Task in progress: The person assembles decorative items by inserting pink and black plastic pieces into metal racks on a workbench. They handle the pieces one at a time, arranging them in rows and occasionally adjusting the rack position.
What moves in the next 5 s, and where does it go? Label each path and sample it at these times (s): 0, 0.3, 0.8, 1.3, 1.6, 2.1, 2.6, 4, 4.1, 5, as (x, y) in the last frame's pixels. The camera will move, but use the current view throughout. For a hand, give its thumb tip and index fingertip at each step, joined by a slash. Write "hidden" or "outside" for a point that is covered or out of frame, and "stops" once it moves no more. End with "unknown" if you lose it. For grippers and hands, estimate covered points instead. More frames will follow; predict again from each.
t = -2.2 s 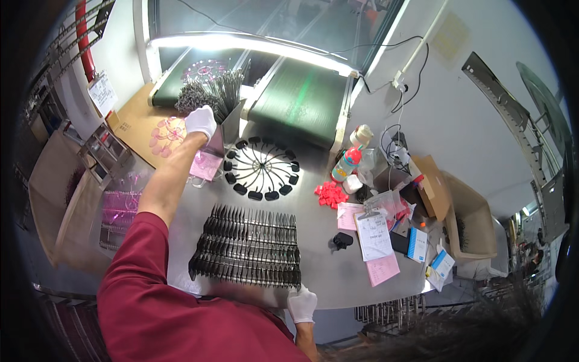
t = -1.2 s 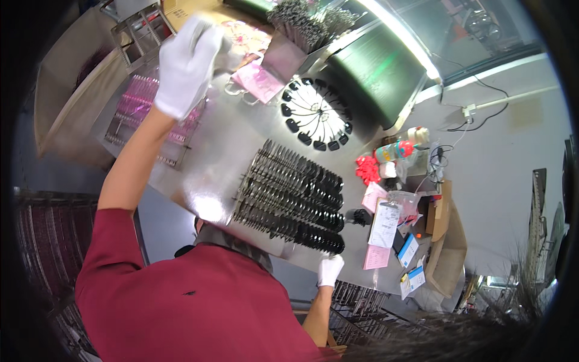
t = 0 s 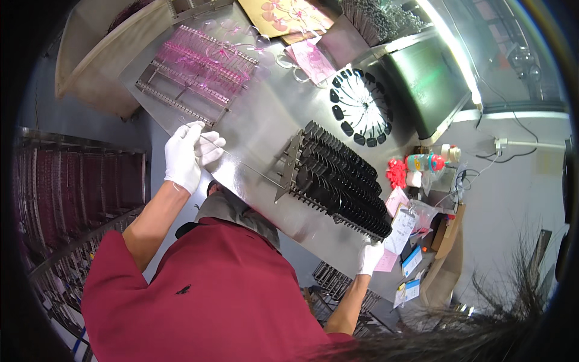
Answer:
metal rack filled with black lenses: (335, 181) (333, 177) (335, 178) (336, 177) (337, 178) (334, 177) (320, 178) (353, 168) (354, 169) (495, 212)
thin metal locking rod: (246, 166) (253, 163) (244, 164) (244, 165) (254, 171) (267, 177) (265, 190) hidden hidden hidden
small red clip: hidden hidden hidden hidden hidden hidden hidden (345, 200) (346, 194) (532, 227)
left hand: (198, 125)/(202, 124) (216, 130)/(220, 131) (199, 130)/(205, 131) (197, 132)/(206, 133) (227, 147)/(232, 154) (254, 161)/(257, 173) (253, 165)/(252, 176) (298, 178)/(284, 173) (300, 179)/(285, 172) unknown
right hand: (367, 233)/(366, 235) (364, 230)/(365, 228) (366, 230)/(367, 229) (365, 233)/(368, 227) (366, 232)/(370, 225) (365, 231)/(367, 226) (356, 231)/(355, 232) (347, 207)/(347, 203) (348, 200)/(348, 196) (509, 312)/(498, 309)

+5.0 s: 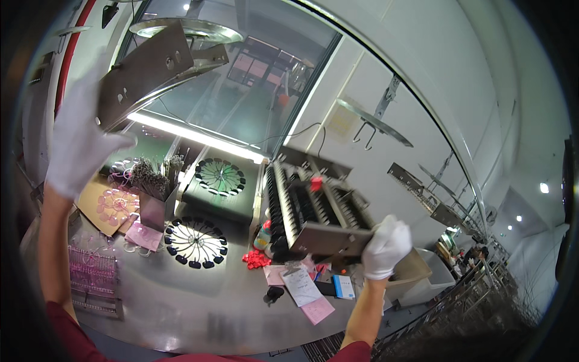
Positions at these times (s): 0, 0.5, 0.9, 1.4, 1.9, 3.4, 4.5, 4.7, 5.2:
metal rack filled with black lenses: (317, 206) (341, 151) (407, 172) hidden hidden hidden hidden hidden hidden
small red clip: (316, 184) (342, 130) hidden hidden hidden hidden hidden hidden hidden
empty slotted metal rack: (154, 72) (169, 249) (191, 302) (203, 322) (196, 315) stops
wheel-shaped sprue of black lenses: (195, 242) (195, 242) (195, 242) (209, 260) (201, 292) stops
wheel-shaped sprue of pink lenses: (86, 262) (86, 262) (86, 262) (86, 262) (86, 262) hidden hidden (62, 323) (74, 341)
wheel-shaped sprue of pink lenses: (96, 251) (96, 251) (96, 251) (96, 251) (96, 251) (97, 268) hidden (60, 321) hidden
stack of pink lenses: hidden hidden hidden hidden hidden hidden (117, 329) (98, 317) (116, 343)
right hand: (387, 221)/(379, 233) (402, 162)/(398, 172) (231, 236)/(231, 232) (225, 272)/(229, 270) (156, 252)/(155, 246) (105, 279)/(107, 261) (98, 340)/(94, 329) (105, 320)/(88, 320) (114, 342)/(103, 335)

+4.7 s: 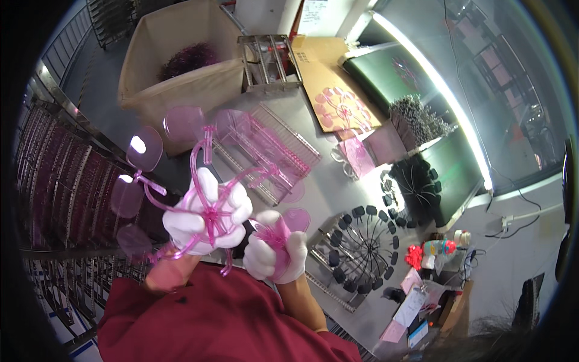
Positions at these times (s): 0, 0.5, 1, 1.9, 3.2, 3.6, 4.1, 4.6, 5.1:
wheel-shaped sprue of pink lenses: (210, 214) (202, 226) (209, 178) (197, 113) hidden hidden hidden hidden hidden
wheel-shaped sprue of pink lenses: (212, 214) (202, 222) (205, 163) (200, 98) hidden hidden hidden hidden hidden
stack of pink lenses: (279, 233) (272, 267) (252, 195) (267, 177) (243, 171) (220, 156) (212, 144) (210, 149) (184, 143)
left hand: (195, 223)/(206, 197) (180, 230)/(206, 232) (188, 195)/(203, 194) (223, 129)/(180, 93) (246, 189)/(262, 166) (211, 170)/(236, 153) (206, 161)/(227, 149) (200, 155)/(218, 152) (189, 144)/(199, 142)
right hand: (289, 246)/(255, 222) (269, 263)/(261, 247) (254, 203)/(250, 192) (286, 173)/(259, 164) (233, 212)/(249, 163) (200, 194)/(210, 154) (196, 176)/(205, 143) (193, 182)/(206, 151) (222, 161)/(236, 147)

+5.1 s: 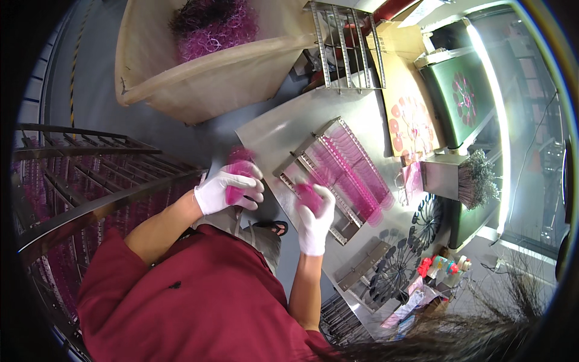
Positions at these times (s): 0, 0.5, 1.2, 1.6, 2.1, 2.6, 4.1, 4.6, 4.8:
wheel-shaped sprue of black lenses: (394, 270) (394, 270) (394, 270) (394, 270) (394, 270) (394, 270) (394, 270) (394, 264) (423, 227)
stack of pink lenses: (239, 176) (221, 170) (328, 227) (328, 231) (295, 210) (299, 209) hidden hidden hidden
left hand: (248, 182)/(260, 173) (231, 168)/(239, 164) (327, 260)/(322, 195) (319, 234)/(309, 186) (290, 201)/(312, 192) (278, 212)/(304, 193) (358, 230)/(372, 216) (343, 302)/(346, 295) (341, 301)/(341, 295)
right hand: (296, 208)/(312, 188) (275, 203)/(289, 183) (295, 255)/(315, 230) (306, 244)/(324, 224) (284, 211)/(298, 196) (290, 224)/(307, 204) (376, 234)/(379, 229) (399, 275)/(401, 273) (419, 243)/(423, 241)

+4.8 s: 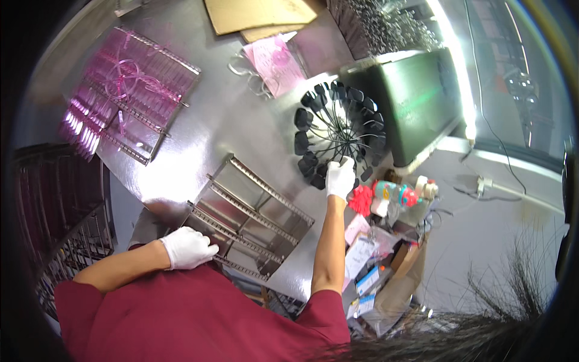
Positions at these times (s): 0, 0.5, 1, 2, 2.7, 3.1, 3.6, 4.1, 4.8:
wheel-shaped sprue of black lenses: (340, 140) (280, 224) (195, 333) (243, 311) (162, 303) (127, 295) (127, 320) (274, 325) (256, 282)
wheel-shaped sprue of black lenses: (341, 127) (289, 178) (206, 351) (255, 320) (158, 321) (118, 316) (115, 343) outside (260, 305)
stack of black lenses: hidden hidden hidden hidden (253, 306) (248, 324) (239, 327) (232, 329) (240, 307)
left hand: (210, 261)/(210, 252) (253, 229)/(265, 206) (170, 345)/(213, 303) (232, 333)/(250, 306) (160, 307)/(189, 303) (130, 298)/(158, 285) (141, 313)/(179, 298) (248, 337)/(251, 337) (252, 277)/(285, 282)
right hand: (337, 163)/(344, 159) (303, 227)/(311, 205) (279, 274)/(316, 259) (337, 253)/(335, 237) (244, 305)/(235, 292) (243, 316)/(246, 298) (210, 340)/(194, 327) (229, 326)/(224, 317) (230, 304)/(218, 281)

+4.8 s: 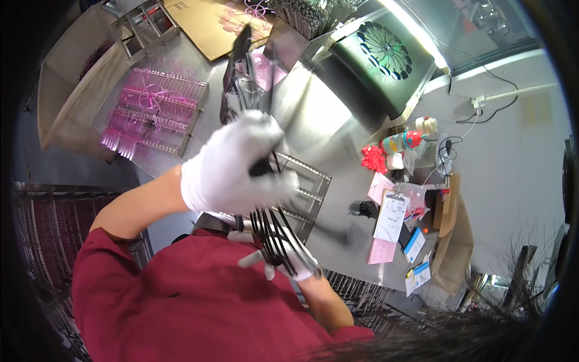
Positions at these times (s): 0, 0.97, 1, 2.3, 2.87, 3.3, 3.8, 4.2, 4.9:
wheel-shaped sprue of black lenses: (262, 172) (200, 159) (203, 166) (177, 131) hidden hidden hidden hidden hidden
wheel-shaped sprue of black lenses: (262, 172) (200, 159) (203, 166) (177, 131) hidden hidden hidden hidden hidden
stack of black lenses: (270, 252) (253, 225) (252, 230) (276, 247) (248, 238) (224, 220) (267, 141) (246, 145) (296, 157)
left hand: (263, 184)/(285, 165) (229, 168)/(223, 135) (237, 175)/(230, 141) (206, 122)/(205, 104) (251, 261)/(265, 243) (235, 246)/(252, 199) (249, 193)/(247, 180) (252, 191)/(251, 179) (264, 175)/(266, 162)
right hand: (257, 243)/(246, 231) (240, 232)/(234, 219) (238, 229)/(233, 219) (269, 246)/(276, 228) (242, 257)/(252, 218) (222, 242)/(225, 209) (271, 145)/(269, 135) (243, 144)/(244, 121) (283, 161)/(289, 144)

